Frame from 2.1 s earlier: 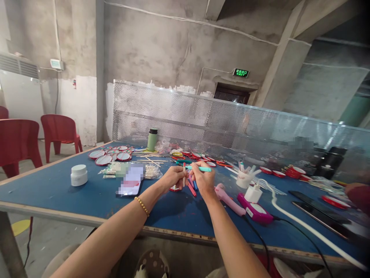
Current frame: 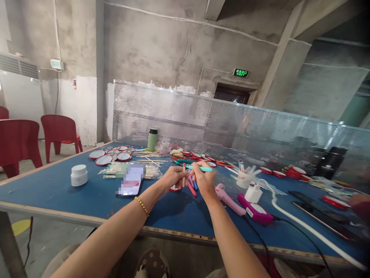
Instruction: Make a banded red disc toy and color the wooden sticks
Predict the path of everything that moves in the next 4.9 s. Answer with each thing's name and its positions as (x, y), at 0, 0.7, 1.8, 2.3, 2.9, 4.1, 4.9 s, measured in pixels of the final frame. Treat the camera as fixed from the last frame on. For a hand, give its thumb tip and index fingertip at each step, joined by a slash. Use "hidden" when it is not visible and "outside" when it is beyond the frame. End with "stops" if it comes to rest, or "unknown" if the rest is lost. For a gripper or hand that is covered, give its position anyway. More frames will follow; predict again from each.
teal marker pen: (199, 168) (206, 176) (216, 200) (211, 201) (207, 207) stops
flat wooden stick: (184, 175) (188, 180) (183, 196) (181, 195) (181, 197) (184, 199) (182, 196)
left hand: (191, 173)/(191, 176) (195, 178)/(193, 187) (187, 198)/(186, 206) (185, 199)/(185, 206) (186, 200)/(186, 209) (188, 203)/(187, 215) (186, 199)/(186, 208)
right hand: (192, 162)/(194, 170) (198, 168)/(197, 172) (207, 190)/(205, 189) (204, 193)/(202, 190) (201, 196)/(196, 200) (201, 196)/(197, 198) (201, 196)/(197, 196)

